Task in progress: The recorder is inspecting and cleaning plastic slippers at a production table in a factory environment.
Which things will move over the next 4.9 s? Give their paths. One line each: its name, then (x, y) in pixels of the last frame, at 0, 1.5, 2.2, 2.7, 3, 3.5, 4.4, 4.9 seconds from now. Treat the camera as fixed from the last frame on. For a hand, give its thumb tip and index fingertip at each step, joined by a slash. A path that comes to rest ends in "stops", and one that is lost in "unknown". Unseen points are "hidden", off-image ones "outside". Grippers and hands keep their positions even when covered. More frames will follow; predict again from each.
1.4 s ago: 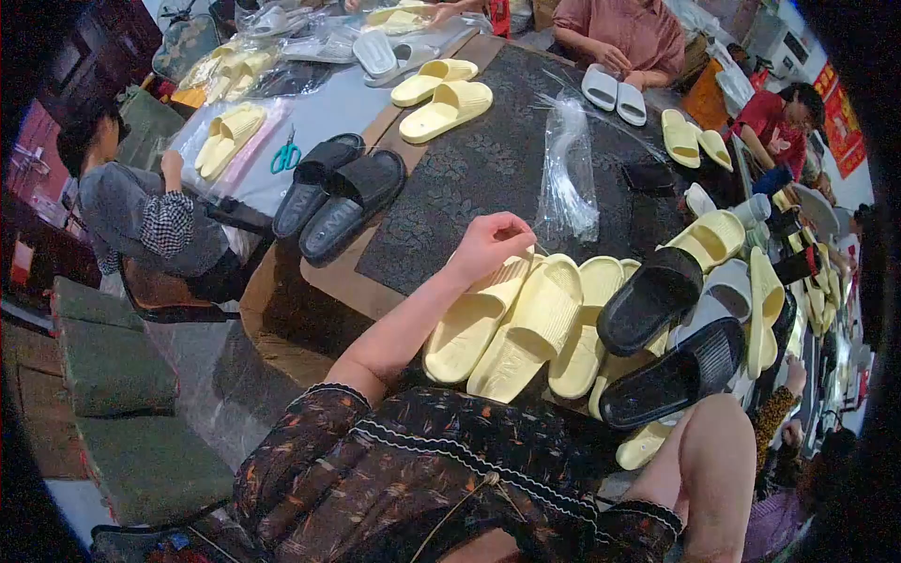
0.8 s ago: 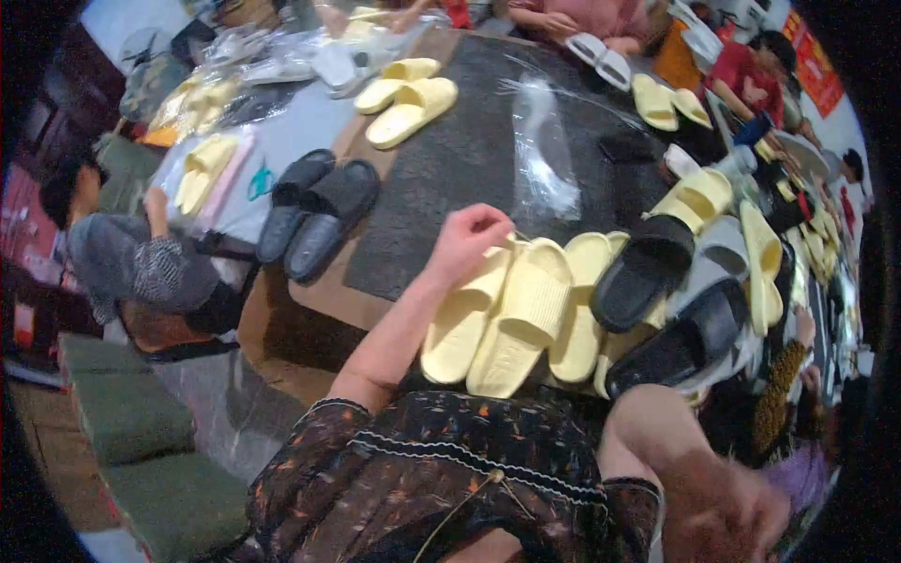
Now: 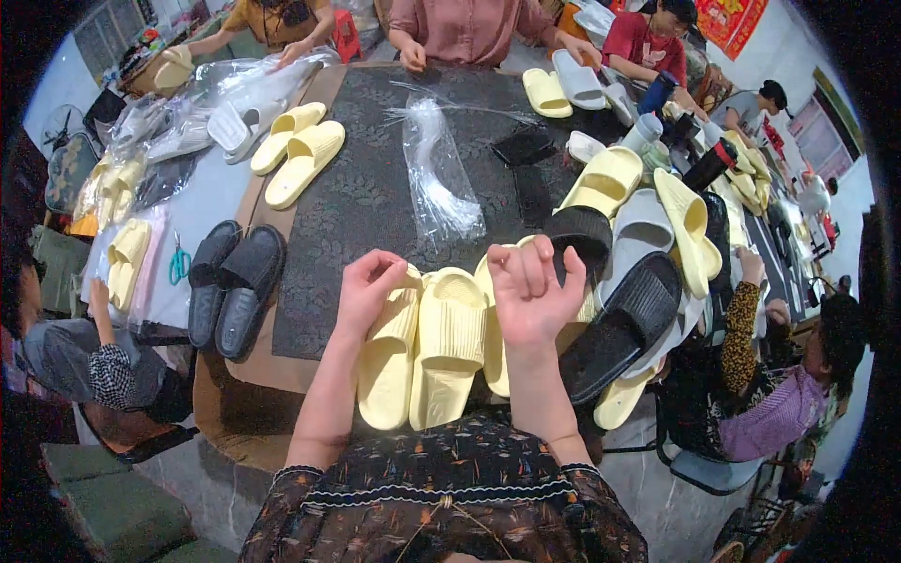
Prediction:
pale yellow slipper: (449, 346) (455, 319) (452, 320) (448, 343) stops
left hand: (402, 265)/(403, 266) (375, 272)/(378, 272) (409, 280)/(411, 277) (395, 291)/(400, 286) (401, 288)/(399, 282) (414, 294)/(407, 291) stops
right hand: (573, 246)/(553, 262) (422, 357)/(451, 356) (431, 367)/(449, 349) (421, 288)/(421, 278) (430, 286)/(433, 287) stops

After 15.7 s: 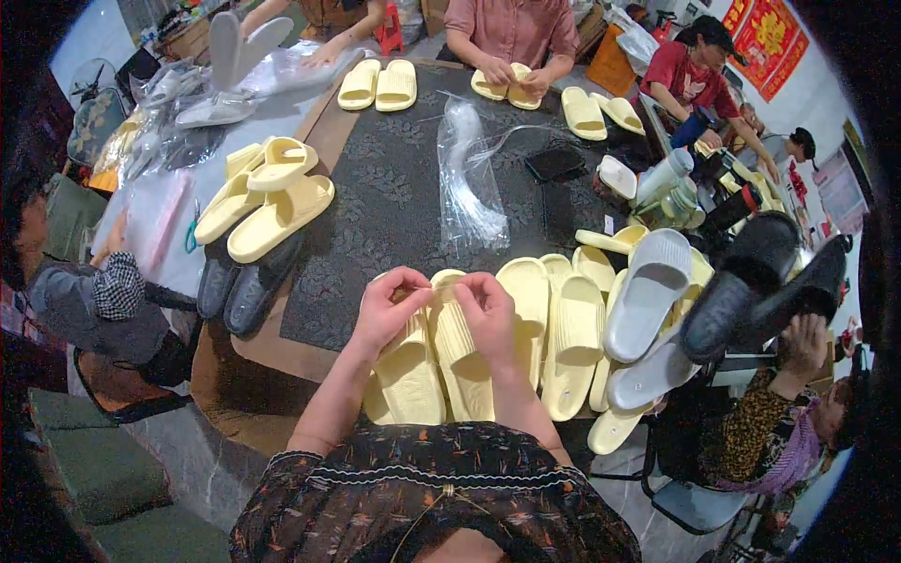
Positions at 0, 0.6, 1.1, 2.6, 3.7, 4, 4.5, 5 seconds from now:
pale yellow slipper: (462, 350) (462, 350) (465, 340) (688, 277) (695, 288) stops
pale yellow slipper: (245, 162) (245, 162) (245, 162) (245, 162) (191, 143) (351, 258) (458, 276) (466, 296)
pale yellow slipper: (283, 162) (283, 162) (283, 162) (283, 162) (264, 139) (489, 243) (535, 303) (565, 305)
left hand: (428, 295)/(425, 289) (427, 289)/(424, 284) (392, 273)/(389, 267) (309, 285)/(297, 261) (292, 260)/(230, 222) (435, 396)/(401, 344) (433, 307)/(403, 245) (424, 306)/(421, 283)
right hand: (455, 286)/(456, 285) (458, 289)/(465, 281) (451, 371)/(475, 367) (713, 278)/(718, 295) (509, 355)/(533, 320) (470, 378)/(539, 283) (526, 361)/(554, 313) (547, 371)/(575, 329)

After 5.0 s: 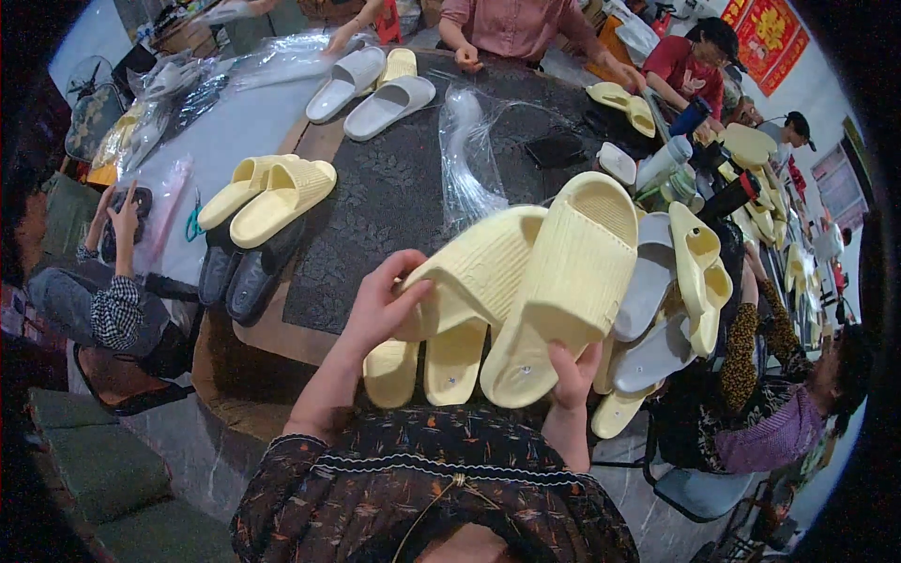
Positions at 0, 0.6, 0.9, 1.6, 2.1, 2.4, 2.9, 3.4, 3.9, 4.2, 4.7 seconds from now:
pale yellow slipper: (469, 274) (402, 321) (402, 322) (407, 333) stops
pale yellow slipper: (566, 286) (476, 322) (473, 323) stops
left hand: (428, 285)/(424, 263) (392, 358)/(357, 316) (378, 357)/(359, 317) (438, 273)/(435, 269) (441, 269)/(440, 261) (437, 269)/(437, 262) stops
right hand: (549, 350)/(577, 308) (489, 353)/(527, 297) (504, 341)/(518, 306) (475, 265)/(475, 258) (456, 266)/(457, 257) (475, 256)/(472, 256) (461, 267)/(459, 266) (469, 262)/(468, 259) (463, 264)/(463, 261) (456, 271)/(458, 269) (468, 265)/(473, 256)

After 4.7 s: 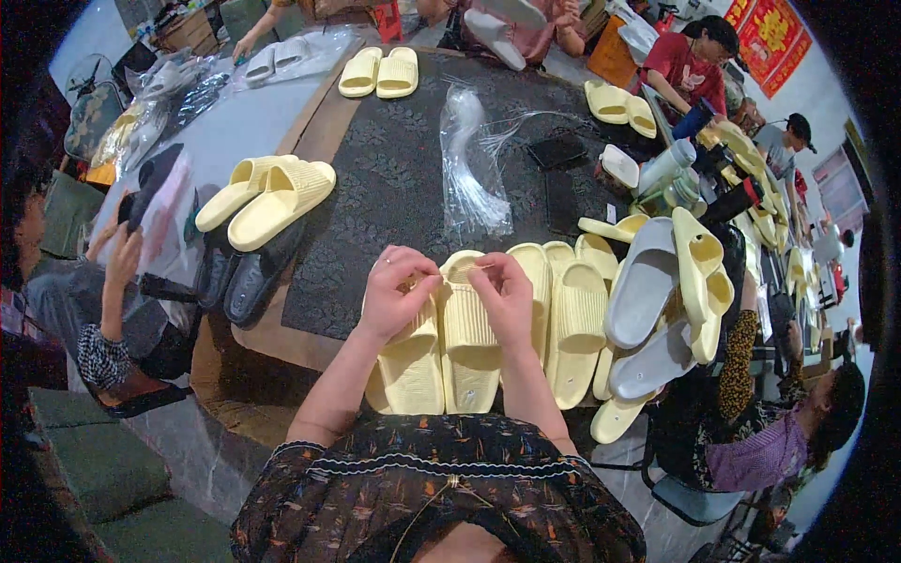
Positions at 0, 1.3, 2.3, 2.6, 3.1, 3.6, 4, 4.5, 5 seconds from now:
right hand: (469, 272)/(475, 262) (467, 278)/(470, 271) (471, 280)/(476, 272) (464, 280)/(468, 274) (473, 275)/(475, 270) (463, 280)/(470, 278) stops

